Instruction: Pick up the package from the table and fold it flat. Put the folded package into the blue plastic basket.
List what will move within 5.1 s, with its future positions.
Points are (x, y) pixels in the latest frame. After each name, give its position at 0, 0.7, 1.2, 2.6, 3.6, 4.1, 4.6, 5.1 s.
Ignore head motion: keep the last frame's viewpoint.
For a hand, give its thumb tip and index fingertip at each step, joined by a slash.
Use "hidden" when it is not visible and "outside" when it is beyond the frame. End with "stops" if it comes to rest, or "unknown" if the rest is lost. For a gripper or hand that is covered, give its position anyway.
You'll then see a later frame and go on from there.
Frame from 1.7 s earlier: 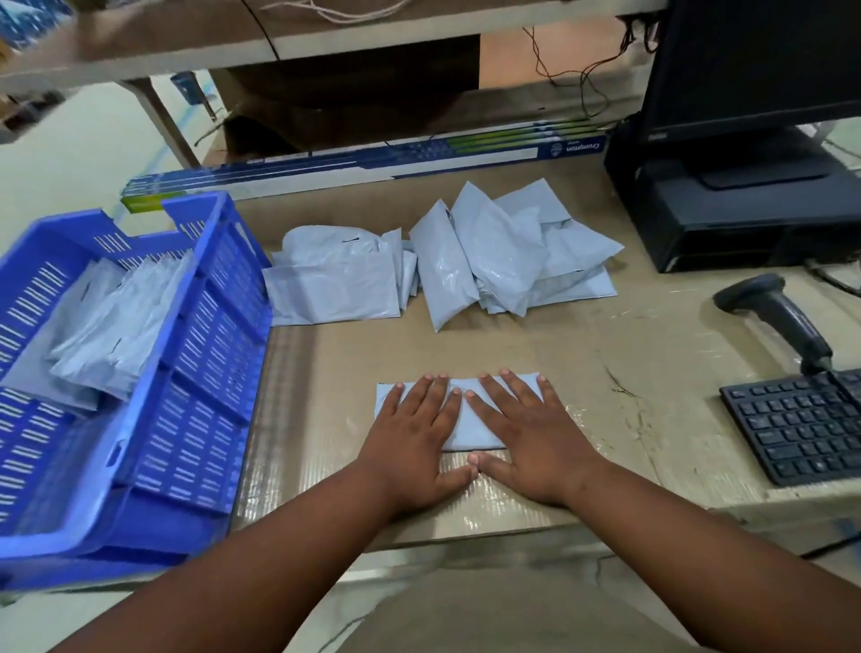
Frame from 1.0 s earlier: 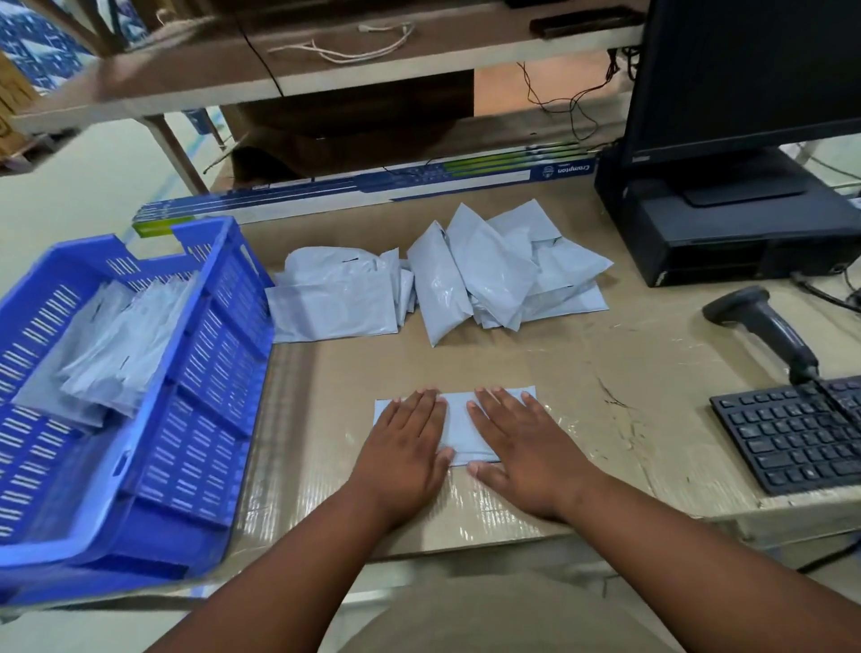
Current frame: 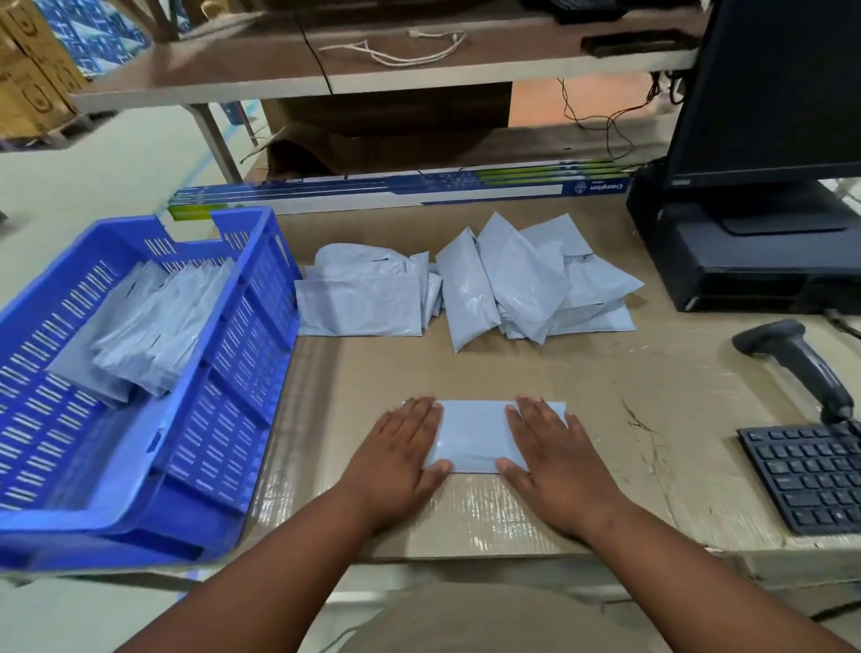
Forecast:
pale grey plastic mailer package: (478, 435) (485, 429) (395, 386) (235, 361) hidden hidden hidden hidden
pale grey plastic mailer package: (359, 304) (359, 304) (359, 304) (359, 304) (359, 304) (367, 301) (398, 356) (365, 340)
pale grey plastic mailer package: hidden hidden hidden hidden hidden hidden (336, 372) (316, 351)
left hand: (444, 459)/(433, 407) (456, 447)/(449, 398) (379, 389)/(361, 375) (231, 326)/(220, 329) (292, 274)/(288, 270) (371, 341)/(383, 299) (424, 395)/(424, 351) (400, 363)/(387, 319)
right hand: (504, 458)/(513, 406) (521, 463)/(520, 413) (431, 424)/(423, 366) (191, 324)/(198, 303) (320, 300)/(325, 276) (410, 378)/(427, 331) (459, 401)/(466, 355) (473, 425)/(474, 378)

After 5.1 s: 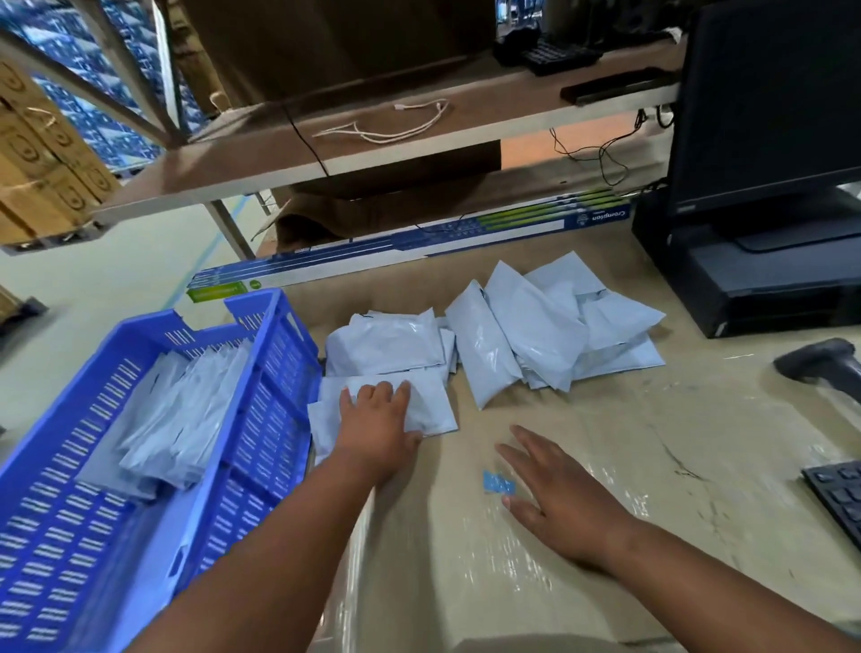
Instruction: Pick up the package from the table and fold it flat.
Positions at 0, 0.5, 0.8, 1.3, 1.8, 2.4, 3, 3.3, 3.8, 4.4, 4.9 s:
pale grey plastic mailer package: (383, 408) (473, 517) (484, 527) (482, 528) (480, 529) (477, 527) (479, 526) (479, 525) stops
pale grey plastic mailer package: (336, 425) (372, 405) stops
left hand: (422, 430)/(404, 383) (538, 539)/(509, 489) (534, 540)/(518, 489) (514, 514)/(504, 467) (530, 527)/(514, 474) (488, 527)/(475, 479) (491, 528)/(474, 479) (468, 531)/(455, 479) (439, 536)/(427, 490) (446, 533)/(436, 481) (468, 530)/(462, 484)
right hand: (506, 494)/(500, 440) (540, 504)/(532, 452) (560, 537)/(548, 482) (536, 494)/(527, 454) (537, 517)/(526, 466) (501, 524)/(494, 477) (499, 522)/(490, 472) (492, 518)/(485, 468) (448, 536)/(441, 490) (457, 536)/(450, 482) (481, 532)/(475, 481)

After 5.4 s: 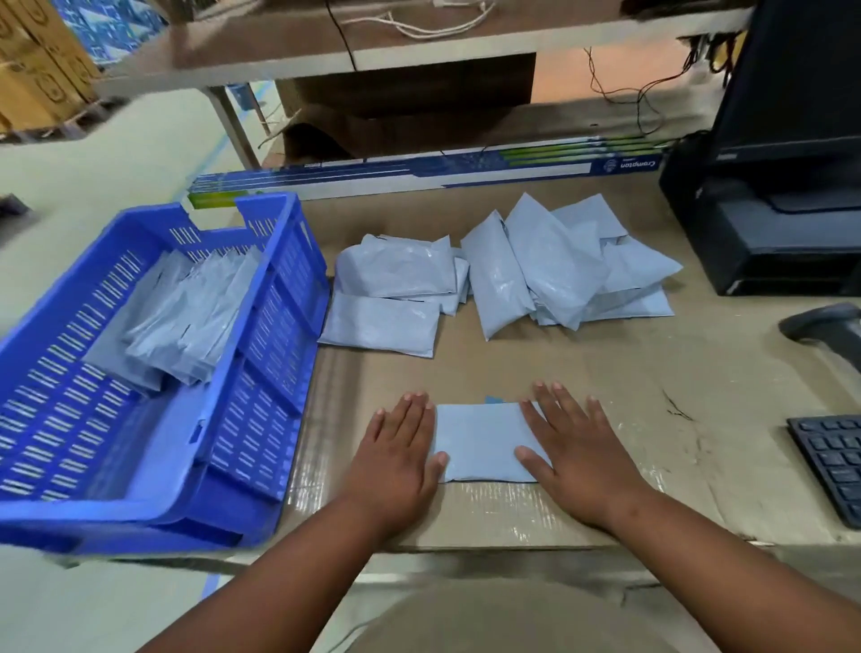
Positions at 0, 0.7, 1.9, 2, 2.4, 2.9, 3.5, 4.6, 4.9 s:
pale grey plastic mailer package: (482, 442) (484, 441) (477, 441) (481, 441) (484, 441) (472, 440) (472, 442) (477, 443) (395, 373)
left hand: (439, 451)/(426, 403) (480, 496)/(474, 429) (463, 509)/(444, 425) (480, 509)/(466, 427) (468, 435)/(467, 394) (417, 450)/(412, 405) (477, 445)/(474, 406) (471, 426)/(457, 406) (391, 352)/(395, 328)
right hand: (524, 445)/(527, 395) (490, 493)/(494, 424) (507, 483)/(509, 419) (512, 483)/(519, 422) (494, 434)/(487, 390) (517, 451)/(524, 392) (488, 441)/(493, 400) (532, 432)/(531, 388) (460, 376)/(464, 323)

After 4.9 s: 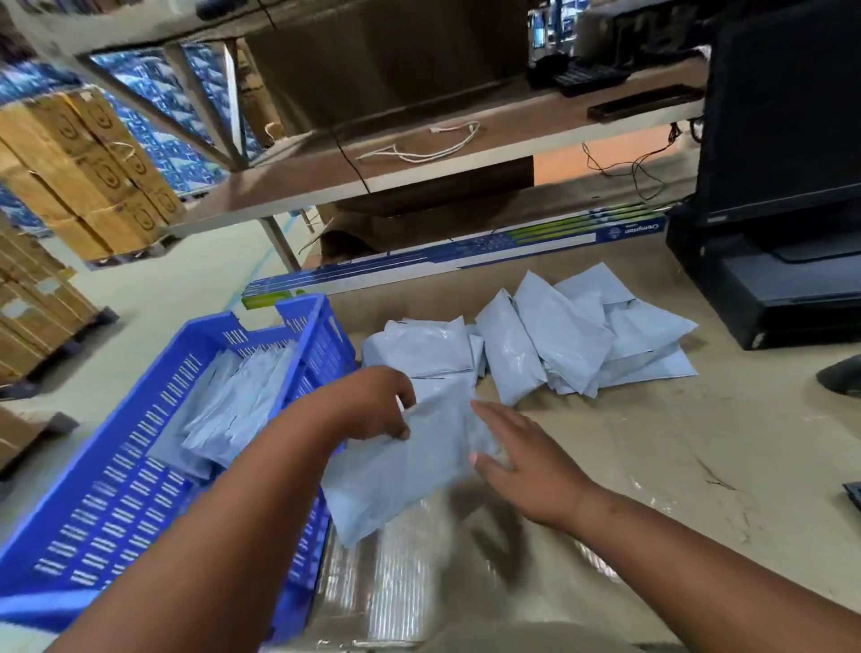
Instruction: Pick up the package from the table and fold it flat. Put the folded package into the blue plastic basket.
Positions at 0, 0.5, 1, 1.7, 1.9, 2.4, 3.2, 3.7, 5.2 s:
pale grey plastic mailer package: (408, 455) (137, 434) (147, 516) (149, 510) (134, 515) (145, 512) (164, 509) stops
pale grey plastic mailer package: (433, 389) (433, 389) (433, 389) (433, 389) (433, 389) (433, 389) (407, 404) (499, 498) (536, 531)
left hand: (406, 434)/(410, 410) (117, 417)/(109, 419) (121, 513)/(116, 515) (110, 488)/(124, 473) (104, 483)/(115, 464) (347, 407)/(343, 383) (403, 447)/(416, 394) (513, 541)/(512, 492) (479, 535)/(470, 483)
right hand: (473, 453)/(474, 401) (229, 444)/(223, 419) (188, 472)/(207, 461) (203, 469)/(208, 455) (236, 457)/(235, 438) (380, 423)/(378, 404) (491, 509)/(489, 472) (552, 528)/(556, 471) (490, 523)/(479, 473)

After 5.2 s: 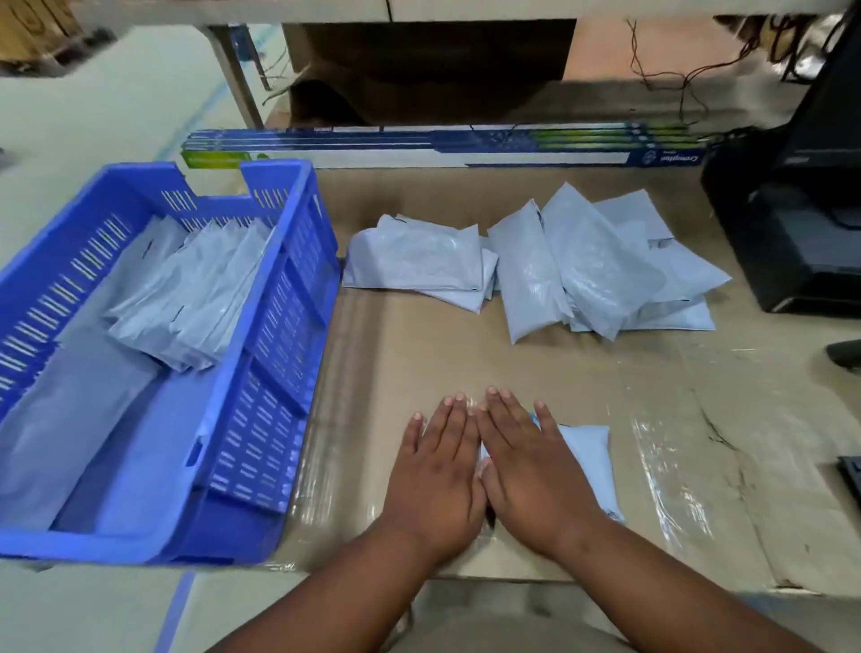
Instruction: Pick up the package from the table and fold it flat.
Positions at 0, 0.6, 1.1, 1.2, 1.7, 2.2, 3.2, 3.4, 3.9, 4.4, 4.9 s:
pale grey plastic mailer package: (538, 471) (532, 466) (534, 462) (535, 462) (537, 462) (561, 462) (571, 452) (563, 446) (563, 450) (578, 446) (583, 449)
left hand: (477, 470)/(470, 414) (489, 463)/(481, 409) (523, 473)/(522, 416) (524, 473)/(522, 415) (526, 473)/(523, 415) (559, 479)/(555, 426) (522, 509)/(504, 426) (514, 509)/(499, 422) (532, 517)/(512, 419) (572, 546)/(570, 431) (572, 535)/(576, 432)
right hand: (491, 459)/(482, 406) (496, 450)/(491, 399) (531, 466)/(534, 415) (531, 465)/(534, 413) (530, 464)/(532, 407) (573, 473)/(572, 422) (533, 517)/(521, 445) (524, 514)/(515, 440) (537, 518)/(526, 434) (578, 520)/(583, 430) (576, 516)/(584, 429)

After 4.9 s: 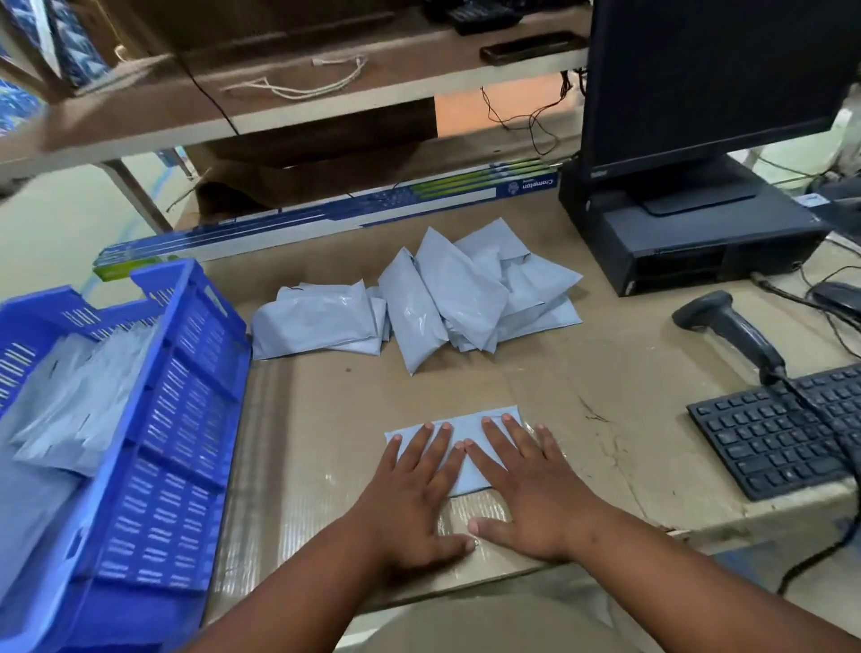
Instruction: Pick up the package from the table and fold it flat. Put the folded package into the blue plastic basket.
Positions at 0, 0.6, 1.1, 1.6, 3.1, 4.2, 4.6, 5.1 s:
pale grey plastic mailer package: (460, 455) (457, 455) (455, 458) (454, 456) (390, 422) outside outside hidden
left hand: (472, 536)/(463, 441) (454, 481)/(455, 431) (389, 488)/(384, 440) (440, 465)/(430, 420) (392, 402)/(369, 398) outside outside (95, 393)/(54, 403)
right hand: (470, 518)/(470, 437) (448, 480)/(447, 422) (522, 451)/(521, 404) (452, 477)/(457, 418) (450, 455)/(438, 402) (15, 510)/(33, 480) (20, 510)/(33, 488) (143, 426)/(138, 396)

